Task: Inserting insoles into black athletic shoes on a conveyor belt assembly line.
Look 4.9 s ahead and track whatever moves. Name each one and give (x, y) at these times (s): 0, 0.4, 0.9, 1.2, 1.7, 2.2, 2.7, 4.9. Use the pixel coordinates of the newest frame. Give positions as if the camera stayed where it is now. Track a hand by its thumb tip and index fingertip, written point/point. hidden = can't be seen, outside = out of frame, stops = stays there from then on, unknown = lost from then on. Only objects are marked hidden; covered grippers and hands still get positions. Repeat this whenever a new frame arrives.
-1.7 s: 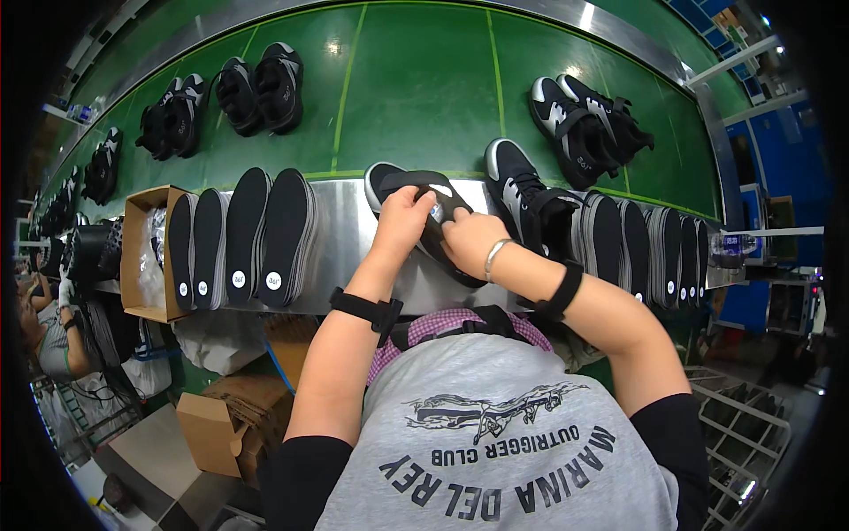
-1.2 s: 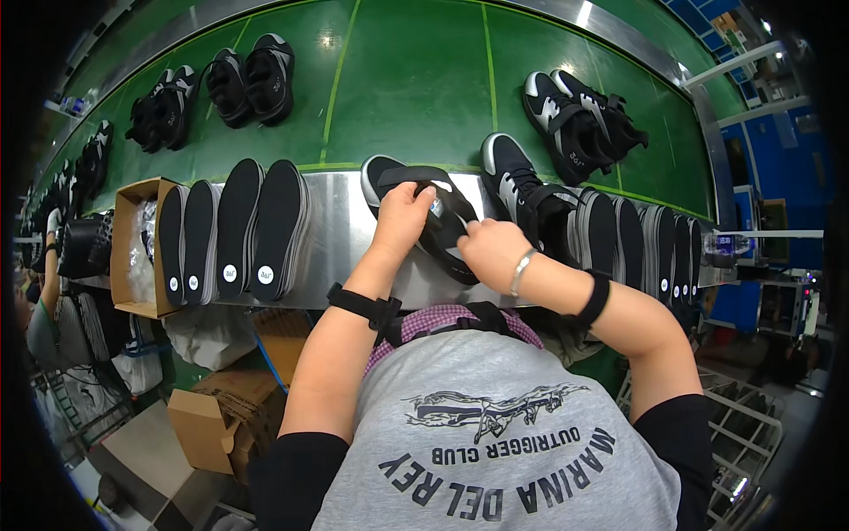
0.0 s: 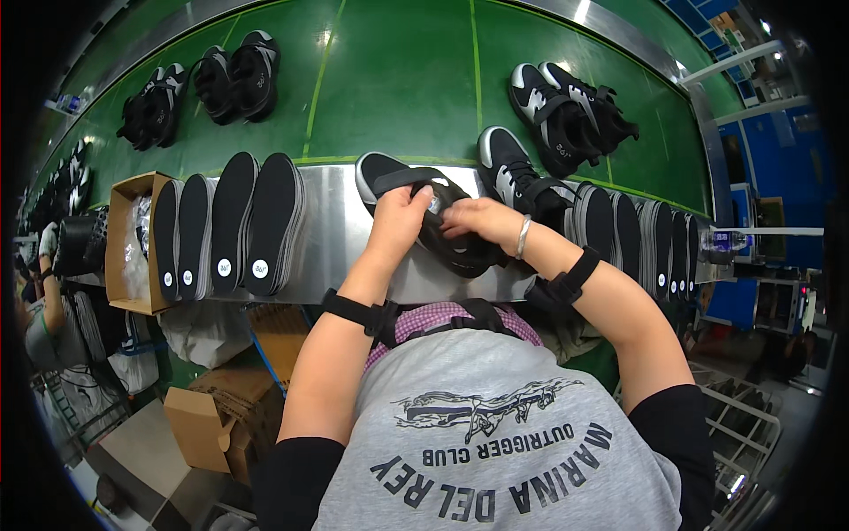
black athletic shoe: (424, 210) (414, 210) (409, 208) (409, 208) (403, 201) (370, 141) (279, 80) (279, 80)
black athletic shoe: (521, 181) (521, 181) (521, 181) (521, 181) (512, 200) (424, 166) (348, 65) (348, 65)
black athletic shoe: (548, 121) (548, 121) (548, 121) (548, 121) (548, 121) (548, 121) (490, 107) (365, 192)
black athletic shoe: (592, 106) (592, 106) (592, 106) (592, 106) (592, 106) (592, 106) (592, 106) (452, 210)
black insole: (452, 238) (429, 237) (421, 240) (421, 240) hidden hidden hidden hidden
left hand: (428, 189)/(434, 186) (416, 182)/(420, 179) (354, 221)/(353, 220) (103, 228)/(91, 250) (473, 259)/(444, 209) (420, 187)/(427, 149) (389, 123)/(378, 89) (466, 204)/(458, 187)
right hand: (440, 223)/(441, 227) (461, 207)/(464, 218) (490, 257)/(489, 249) (549, 256)/(552, 247) (535, 269)/(534, 266) (476, 217)/(475, 202) (529, 150)/(530, 144) (489, 226)/(493, 189)

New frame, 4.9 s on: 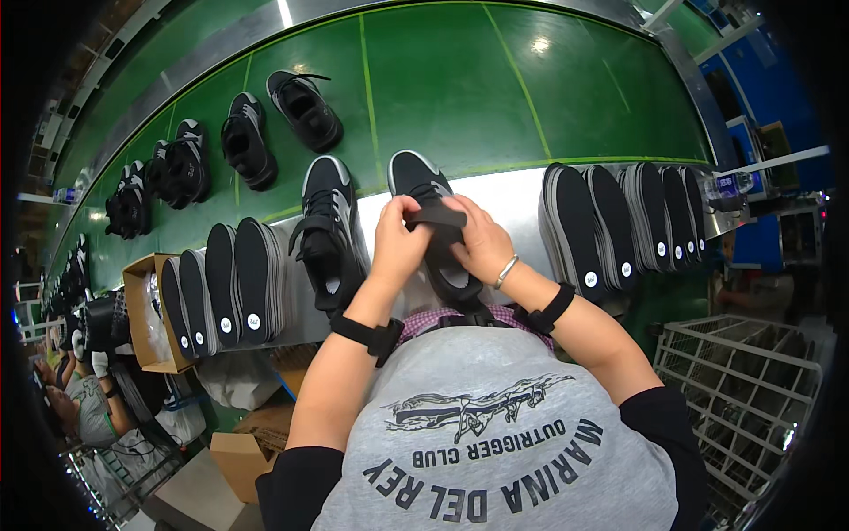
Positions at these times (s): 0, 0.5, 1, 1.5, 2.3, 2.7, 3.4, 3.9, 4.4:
black athletic shoe: (435, 226) (441, 230) (443, 228) (431, 214) (462, 211) (442, 216) (449, 238) (450, 232) (453, 232)
black insole: (612, 223) (612, 223) (612, 223) (612, 223) (612, 223) (612, 223) (591, 209) (550, 282) (506, 261)
left hand: (427, 224)/(416, 210) (421, 203)/(418, 196) (424, 201)/(423, 197) (470, 242)/(456, 227) (193, 266)/(178, 261) (467, 248)/(458, 220) (433, 250)/(430, 225) (452, 210)/(450, 211) (459, 210)/(453, 208)
right hand: (456, 240)/(449, 204) (454, 208)/(452, 198) (451, 217)/(454, 209) (487, 240)/(492, 233) (489, 226)/(486, 201) (476, 253)/(471, 217) (589, 235)/(607, 224) (543, 273)/(545, 272) (530, 295)/(532, 268)

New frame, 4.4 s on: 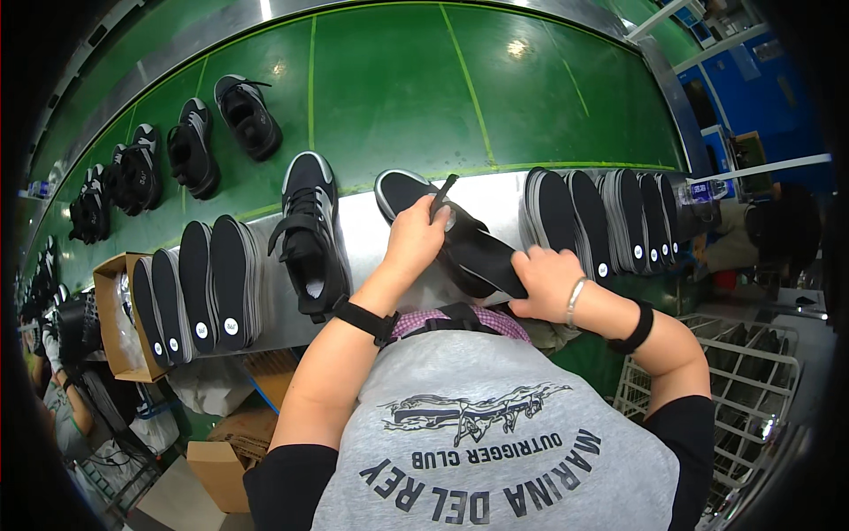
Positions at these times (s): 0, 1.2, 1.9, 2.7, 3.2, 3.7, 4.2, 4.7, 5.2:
black athletic shoe: (436, 231) (441, 230) (444, 227) (431, 215) (446, 223) (430, 220) (429, 219) (450, 225) (463, 214)
black insole: (488, 260) (467, 246) hidden hidden (469, 238) (459, 238) (465, 246) (472, 257) (477, 243)
left hand: (446, 209)/(438, 207) (445, 206)/(436, 202) (435, 247)/(437, 220) (445, 205)/(438, 194) (445, 203)/(435, 193) (440, 202)/(429, 192) (434, 226)/(428, 207) (437, 252)/(451, 221) (447, 235)/(447, 204)
right hand: (515, 294)/(517, 267) (488, 280)/(488, 272) (515, 203)/(507, 196) (465, 246)/(463, 244) (478, 230)/(474, 226) (489, 268)/(482, 265) (471, 267)/(472, 251) (500, 263)/(494, 253) (493, 255)/(492, 242)

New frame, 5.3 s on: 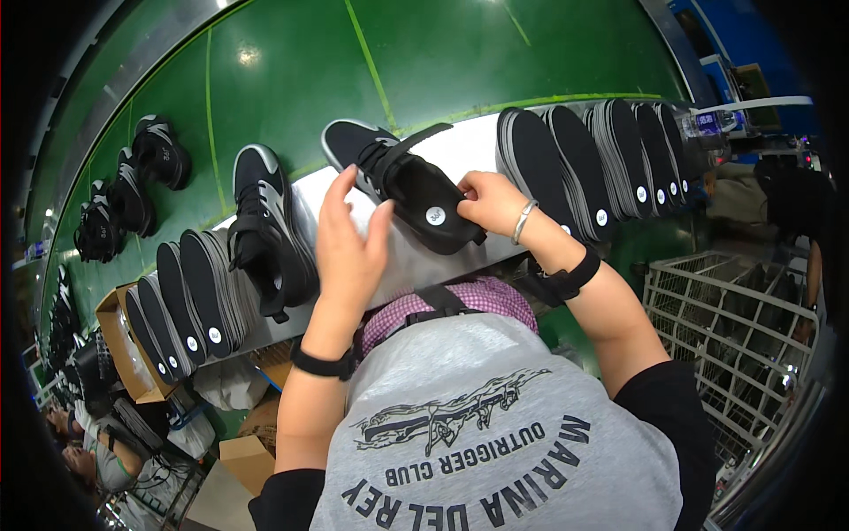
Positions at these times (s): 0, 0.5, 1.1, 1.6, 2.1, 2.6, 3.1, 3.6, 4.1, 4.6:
black athletic shoe: (269, 230) (298, 229) (313, 227) (323, 219) (333, 214) (336, 214) (344, 211) (363, 198) (344, 184) (265, 100)
black athletic shoe: (402, 186) (417, 145) (417, 145) (417, 145) (417, 145) (417, 145) (417, 145) (439, 144) (405, 146) (315, 68)
black insole: (539, 169) (549, 171) (365, 240) (322, 238) (331, 247) (341, 241) (351, 237) (340, 244) hidden hidden
left hand: (382, 206)/(355, 177) (345, 279)/(332, 269) (299, 218)/(295, 216) (301, 205)/(311, 206) (309, 204)/(315, 203) (310, 206)/(314, 201) (310, 205)/(312, 199) (325, 193)/(332, 186) (349, 215)/(336, 196) (285, 311)/(280, 301)
right hand: (467, 205)/(466, 192) (543, 194)/(565, 177) (452, 240)/(455, 234) (355, 242)/(359, 231) (386, 242)/(381, 235) (385, 238)/(384, 230) (412, 255)/(406, 236) (469, 205)/(475, 191) (413, 209)/(440, 197) (128, 304)/(142, 291)

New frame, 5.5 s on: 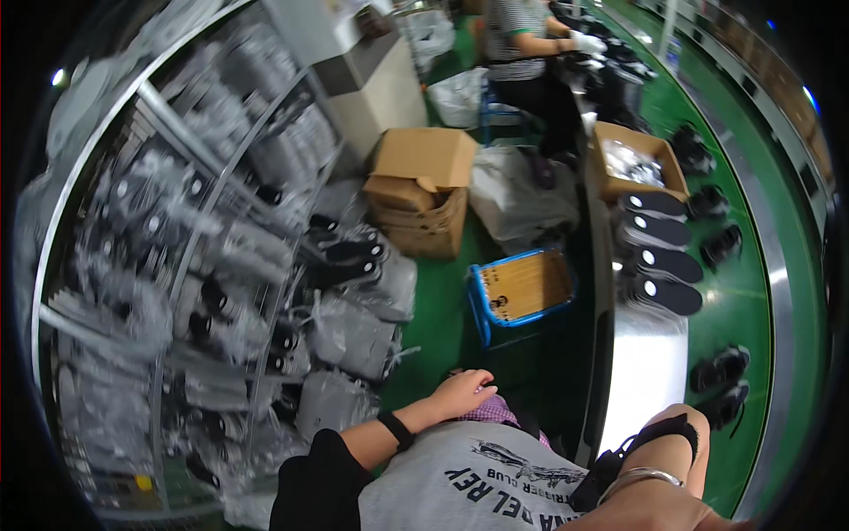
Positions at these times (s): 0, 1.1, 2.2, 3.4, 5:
stack of black insoles: hidden hidden (257, 208) (275, 227) (274, 220)
stack of black insoles: hidden hidden (267, 196) (288, 222) (276, 211)
left hand: (491, 391)/(486, 378) (221, 188)/(231, 186) (266, 206)/(268, 212) (269, 229)/(273, 231) (294, 221)/(293, 224)

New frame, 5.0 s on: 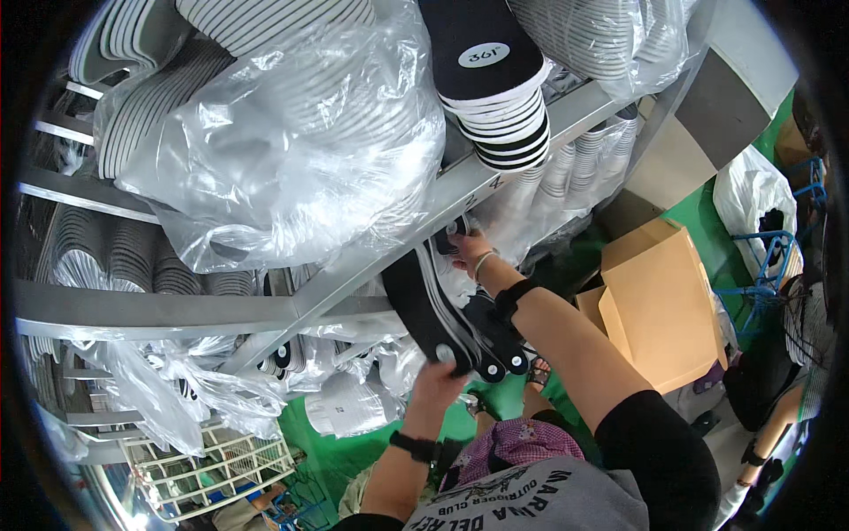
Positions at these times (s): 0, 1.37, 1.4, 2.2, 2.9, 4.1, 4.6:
stack of black insoles: (427, 308) (476, 494) (473, 501) outside outside stops
stack of black insoles: (451, 236) outside outside outside outside stops
left hand: (451, 359)/(452, 330) (433, 508)/(471, 477) (434, 513)/(474, 482) outside outside outside outside
right hand: (452, 232)/(459, 232) (457, 522)/(481, 507) (457, 526)/(482, 513) outside outside outside outside

